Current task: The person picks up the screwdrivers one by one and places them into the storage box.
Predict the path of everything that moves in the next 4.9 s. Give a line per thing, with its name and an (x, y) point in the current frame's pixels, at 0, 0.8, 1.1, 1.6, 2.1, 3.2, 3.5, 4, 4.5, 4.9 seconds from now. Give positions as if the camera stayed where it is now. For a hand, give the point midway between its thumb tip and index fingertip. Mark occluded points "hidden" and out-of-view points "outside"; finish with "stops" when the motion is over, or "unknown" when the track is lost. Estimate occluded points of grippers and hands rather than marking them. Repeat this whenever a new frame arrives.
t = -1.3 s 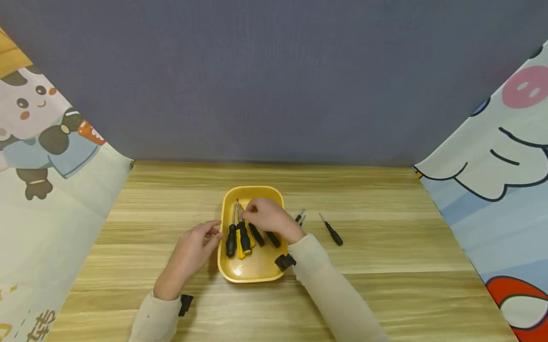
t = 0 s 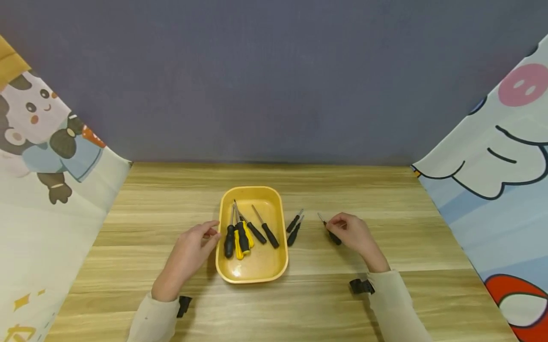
slim black screwdriver: (330, 231) (330, 231) (326, 229) (302, 216) (268, 209) (240, 218) (235, 222) (233, 228) stops
right hand: (331, 226) (334, 234) (330, 232) (305, 219) (270, 212) (243, 224) (241, 226) (238, 220) (259, 216) (284, 219)

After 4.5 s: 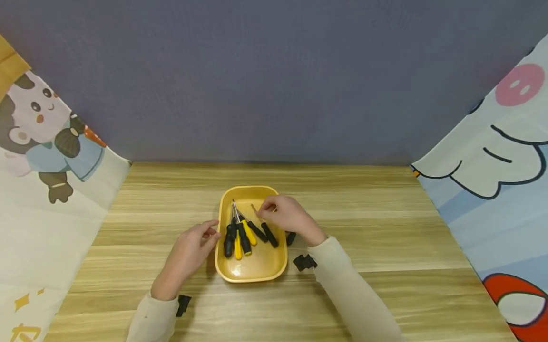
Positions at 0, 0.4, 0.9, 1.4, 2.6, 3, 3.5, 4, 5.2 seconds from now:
black-handled screwdriver: (291, 238) (291, 238) (291, 238) (292, 230) (291, 222) (267, 218) (241, 221) (238, 230) (239, 231)
right hand: (259, 215) (284, 218) (299, 227) (302, 231) (297, 221) (271, 215) (248, 220) (243, 229) (289, 216)

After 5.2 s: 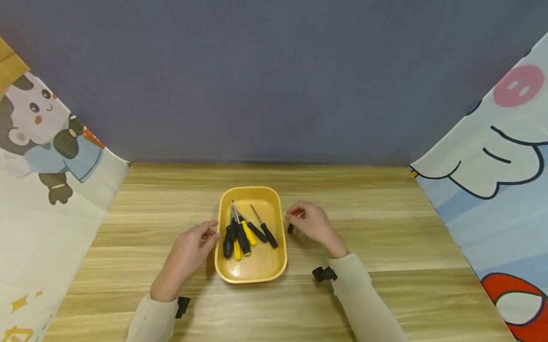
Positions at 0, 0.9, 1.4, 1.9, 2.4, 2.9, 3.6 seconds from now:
small black screwdriver: (290, 227) (293, 220) (292, 220) (290, 213) (266, 202) (246, 207) (236, 218)
right hand: (288, 216) (295, 229) (300, 230) (296, 222) (270, 210) (254, 214) (244, 226)

